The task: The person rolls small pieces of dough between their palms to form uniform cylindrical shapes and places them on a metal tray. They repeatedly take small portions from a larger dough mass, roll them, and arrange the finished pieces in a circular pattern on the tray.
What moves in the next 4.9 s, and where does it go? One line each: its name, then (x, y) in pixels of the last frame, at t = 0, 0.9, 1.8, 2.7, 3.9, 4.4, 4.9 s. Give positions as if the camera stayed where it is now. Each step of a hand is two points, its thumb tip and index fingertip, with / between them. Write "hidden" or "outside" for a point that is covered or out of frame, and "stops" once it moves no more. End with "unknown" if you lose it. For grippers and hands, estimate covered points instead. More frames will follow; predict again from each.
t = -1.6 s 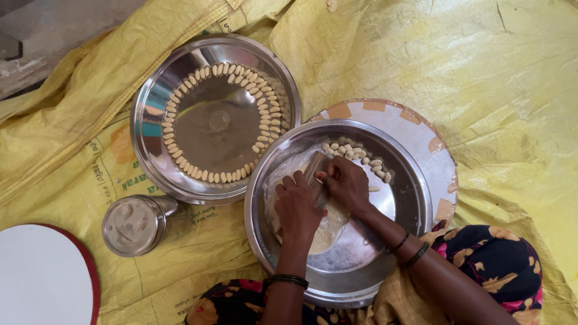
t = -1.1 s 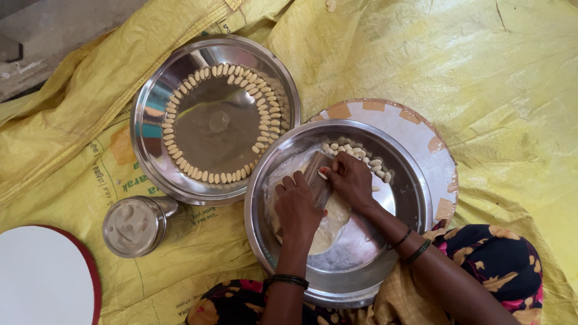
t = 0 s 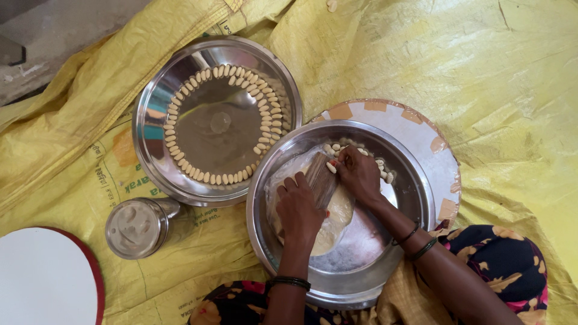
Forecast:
small dough piece: (331, 168) (342, 160) hidden (375, 184) (375, 184) hidden hidden
small dough piece: hidden hidden hidden hidden (320, 181) (324, 177) (327, 172)
right hand: (332, 163)/(341, 161) (343, 164)/(346, 157) (351, 161)/(355, 154) (321, 183)/(320, 176) (319, 177)/(334, 176) (322, 171)/(337, 174) (327, 166)/(342, 169)

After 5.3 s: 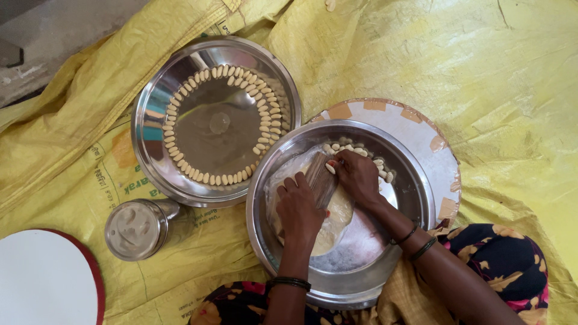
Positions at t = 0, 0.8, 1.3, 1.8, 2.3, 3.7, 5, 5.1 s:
right hand: (330, 163)/(336, 160) (331, 171)/(338, 164) (375, 175)/(379, 173) (345, 159)/(345, 145) (345, 159)/(347, 149) (317, 183)/(331, 181) (323, 170)/(339, 171) (324, 169)/(340, 169)

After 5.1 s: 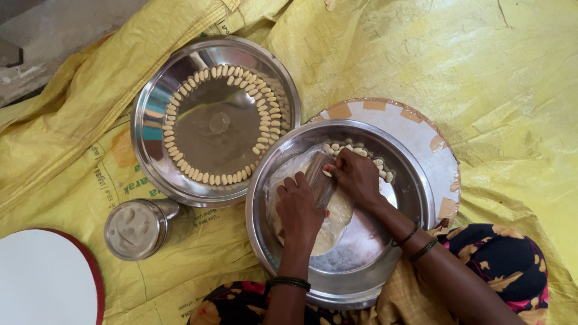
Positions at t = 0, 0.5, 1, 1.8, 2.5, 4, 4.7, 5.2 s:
small dough piece: (327, 173) (331, 168) (335, 164) hidden hidden hidden hidden hidden
right hand: (324, 168)/(340, 168) (330, 163)/(344, 161) (338, 158)/(340, 156) (368, 175)/(373, 172) (350, 155)/(352, 148) (317, 184)/(328, 180) (319, 178)/(333, 176) (322, 173)/(337, 174)

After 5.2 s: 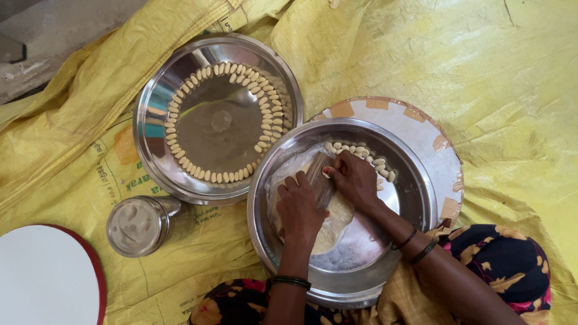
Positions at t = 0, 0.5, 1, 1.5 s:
small dough piece: (326, 175) (329, 171) (332, 167) (337, 164)
right hand: (323, 170)/(339, 171) (327, 167)/(342, 167) (331, 163)/(341, 162) (343, 161)/(340, 158)

